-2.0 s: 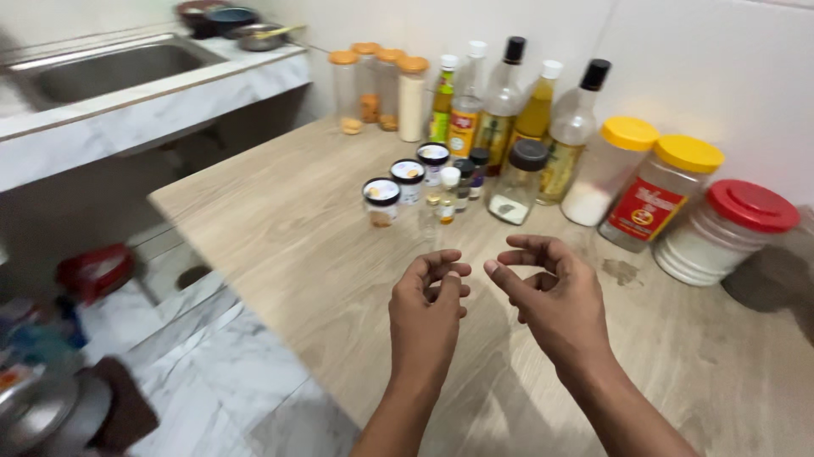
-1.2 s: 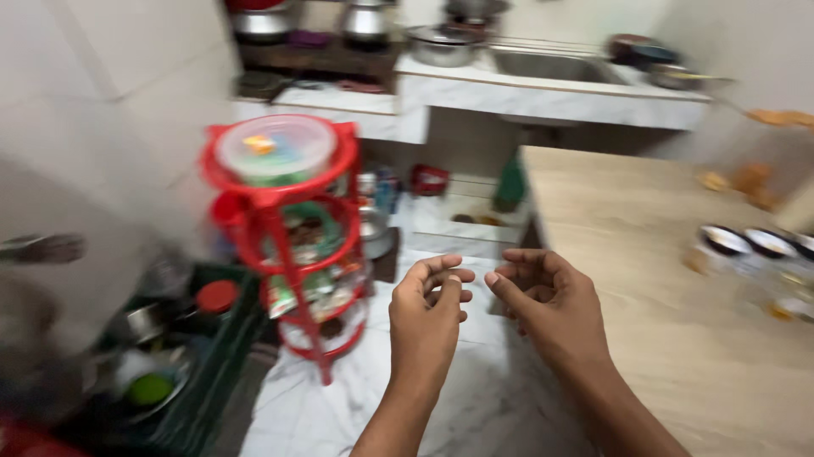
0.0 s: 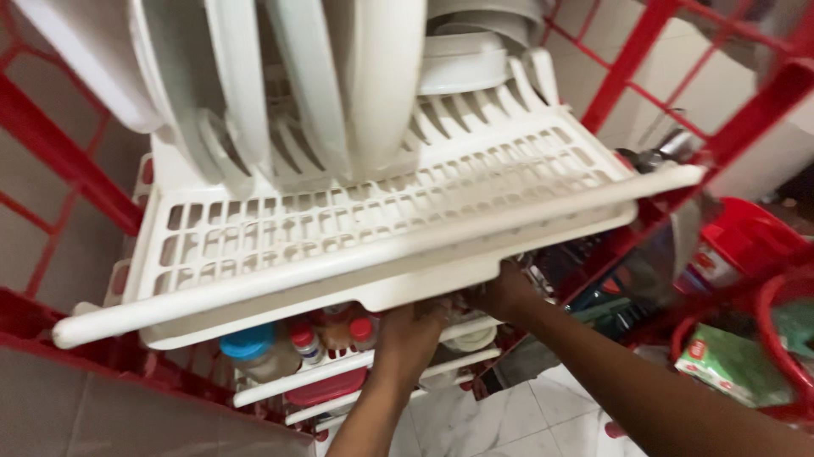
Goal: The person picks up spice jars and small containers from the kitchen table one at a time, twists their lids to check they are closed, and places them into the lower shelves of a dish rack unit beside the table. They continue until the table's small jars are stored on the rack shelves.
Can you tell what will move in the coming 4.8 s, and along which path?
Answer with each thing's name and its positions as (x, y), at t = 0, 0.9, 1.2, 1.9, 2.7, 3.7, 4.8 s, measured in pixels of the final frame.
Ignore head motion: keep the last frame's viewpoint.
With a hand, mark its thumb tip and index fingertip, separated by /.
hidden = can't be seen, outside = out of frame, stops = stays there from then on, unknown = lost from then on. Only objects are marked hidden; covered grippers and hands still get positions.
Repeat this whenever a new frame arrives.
red-lidded coffee jar with red label: (533, 302) (591, 292) outside hidden hidden hidden hidden
left hand: (444, 304)/(439, 284) (565, 356)/(534, 287) outside/(738, 336) unknown
right hand: (459, 297)/(460, 270) (583, 299)/(625, 259) outside unknown

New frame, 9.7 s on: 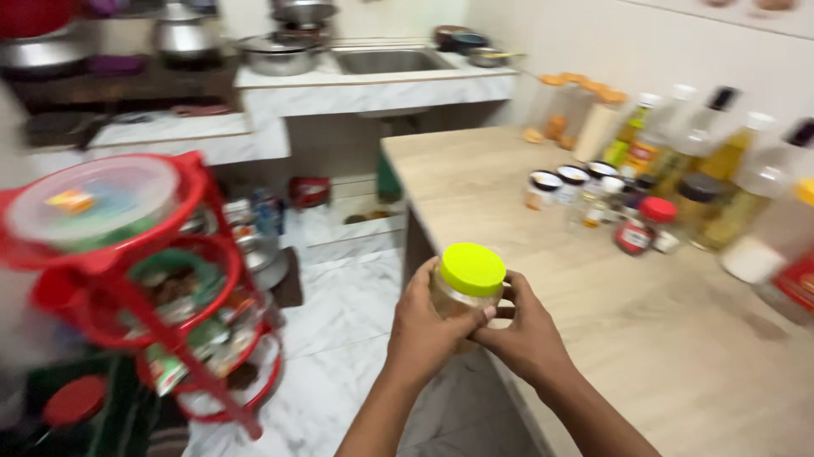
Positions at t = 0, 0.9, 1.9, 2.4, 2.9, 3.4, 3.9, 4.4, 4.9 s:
jar of brown powder with lime-green lid: (467, 287) (759, 323) (798, 297) (758, 291) stops
left hand: (491, 311)/(438, 258) (703, 303)/(683, 267) (708, 289)/(694, 260) (649, 271)/(642, 250) (489, 289)/(482, 258) (274, 338)/(258, 304) outside outside outside
right hand: (462, 326)/(490, 275) (734, 328)/(812, 337) (758, 312)/outside (659, 280)/(712, 290) (506, 286)/(543, 276) (299, 321)/(333, 289) outside outside outside

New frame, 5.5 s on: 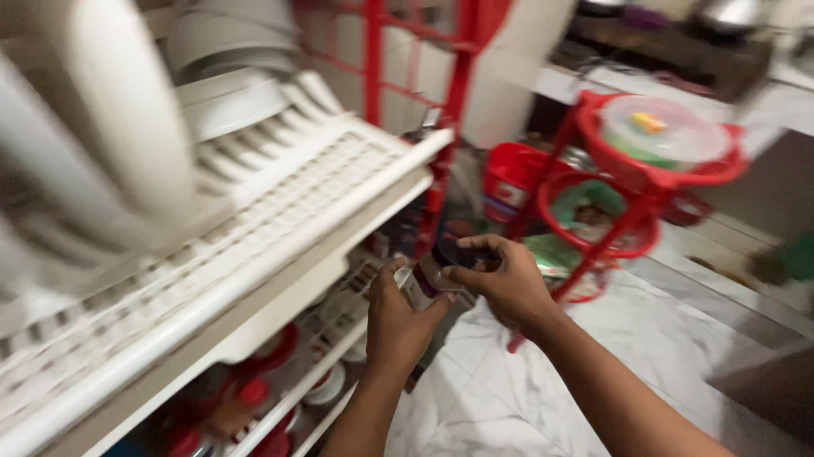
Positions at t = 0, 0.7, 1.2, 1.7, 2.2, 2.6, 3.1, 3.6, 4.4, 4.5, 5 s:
black-lidded jar with purple label: (432, 273) outside outside outside outside outside outside outside stops
left hand: (450, 298)/(399, 259) outside/(788, 317) outside outside outside outside outside outside (520, 270)/(507, 254) (449, 268)/(438, 255) (268, 327)/(258, 334)
right hand: (447, 273)/(455, 247) outside outside outside outside outside outside outside (558, 271)/(576, 249) (475, 272)/(484, 250) (277, 326)/(268, 297)

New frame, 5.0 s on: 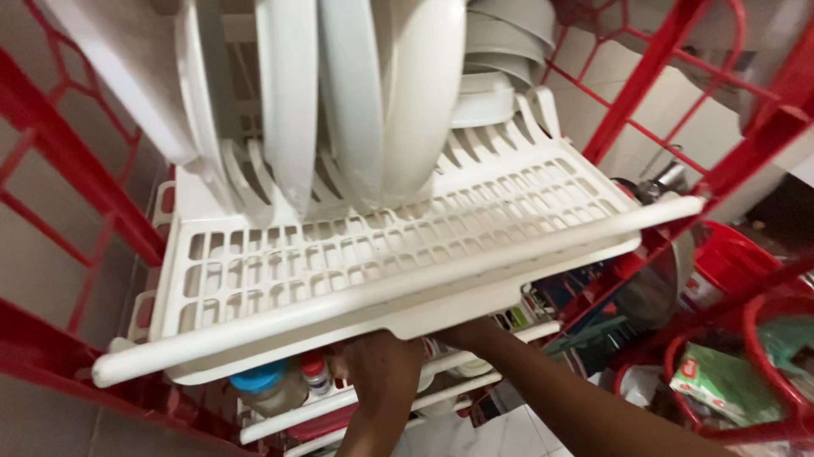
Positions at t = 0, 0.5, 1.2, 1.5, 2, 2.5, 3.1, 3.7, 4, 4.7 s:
left hand: (410, 327)/(399, 329) (429, 328)/(426, 321) outside outside unknown
right hand: (411, 327)/(413, 295) (433, 316)/(439, 289) outside outside unknown

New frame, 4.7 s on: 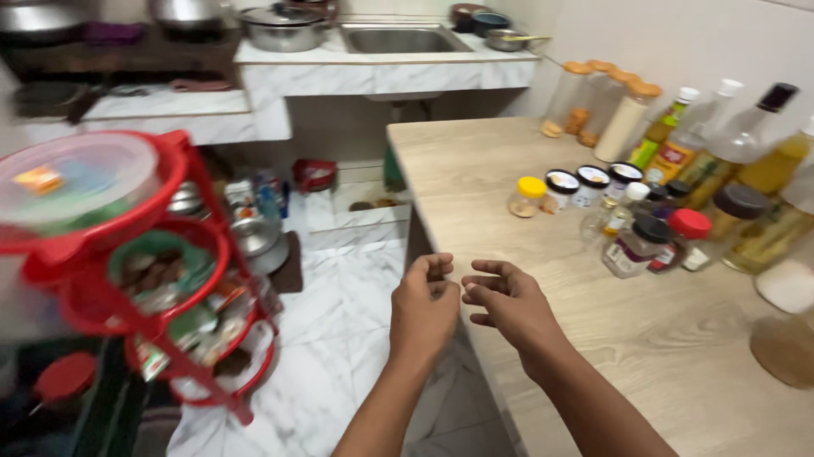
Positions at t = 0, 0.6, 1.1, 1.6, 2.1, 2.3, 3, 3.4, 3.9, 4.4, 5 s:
round glass spice jar with red lid: hidden hidden hidden hidden hidden hidden outside (345, 361) (568, 335) (734, 351) (725, 341)
left hand: (451, 285)/(447, 258) (186, 425)/(185, 387) outside unknown
right hand: (471, 287)/(475, 267) (222, 407)/(226, 371) outside outside unknown

